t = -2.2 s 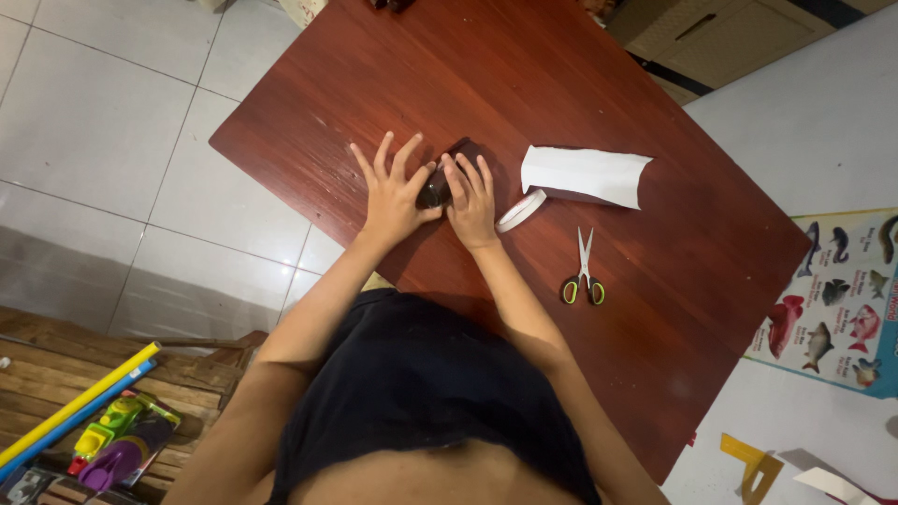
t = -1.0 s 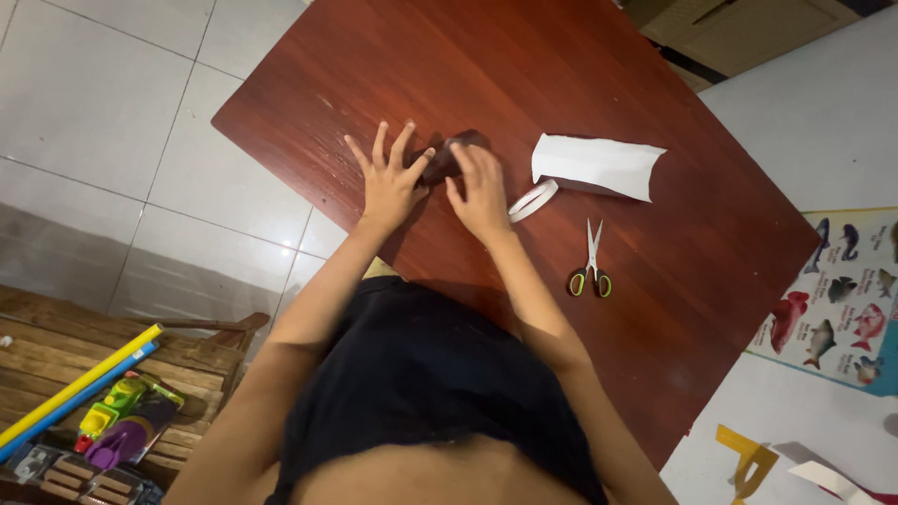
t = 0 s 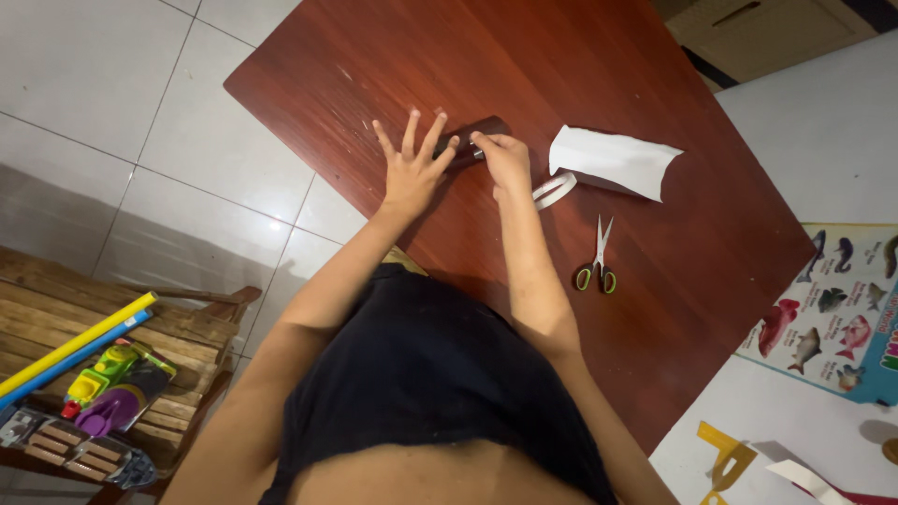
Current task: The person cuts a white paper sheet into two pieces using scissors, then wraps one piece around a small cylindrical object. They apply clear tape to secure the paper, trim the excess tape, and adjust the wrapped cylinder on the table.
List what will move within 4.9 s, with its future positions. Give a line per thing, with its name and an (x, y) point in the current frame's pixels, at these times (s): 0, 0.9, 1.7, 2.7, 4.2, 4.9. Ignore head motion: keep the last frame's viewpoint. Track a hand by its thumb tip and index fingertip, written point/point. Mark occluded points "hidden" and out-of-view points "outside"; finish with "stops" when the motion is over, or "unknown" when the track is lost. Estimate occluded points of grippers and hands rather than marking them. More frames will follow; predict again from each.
left hand: (443, 164)/(455, 140) (439, 162)/(453, 144) (442, 172)/(447, 137) (460, 173)/(449, 134) stops
right hand: (475, 134)/(475, 140) (472, 135)/(478, 149) (467, 144)/(481, 168) (475, 138)/(475, 133) (474, 173)/(519, 140) (480, 178)/(503, 147)

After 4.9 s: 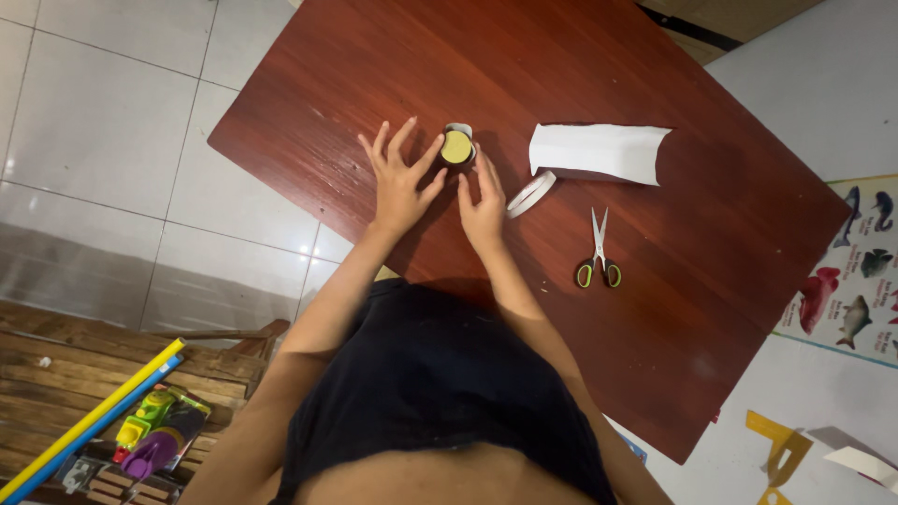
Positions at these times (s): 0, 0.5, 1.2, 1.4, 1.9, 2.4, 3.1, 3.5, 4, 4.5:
left hand: (444, 173)/(444, 140) (443, 167)/(444, 144) (445, 167)/(444, 146) (444, 166)/(443, 146) (445, 164)/(436, 154) (443, 160)/(433, 155) (450, 159)/(445, 126) (448, 159)/(454, 134) stops
right hand: (461, 177)/(478, 144) (463, 177)/(475, 144) (465, 173)/(470, 147) (468, 170)/(469, 146) (469, 165)/(466, 151) (469, 159)/(466, 154) (463, 155)/(469, 120) (464, 152)/(462, 129) stops

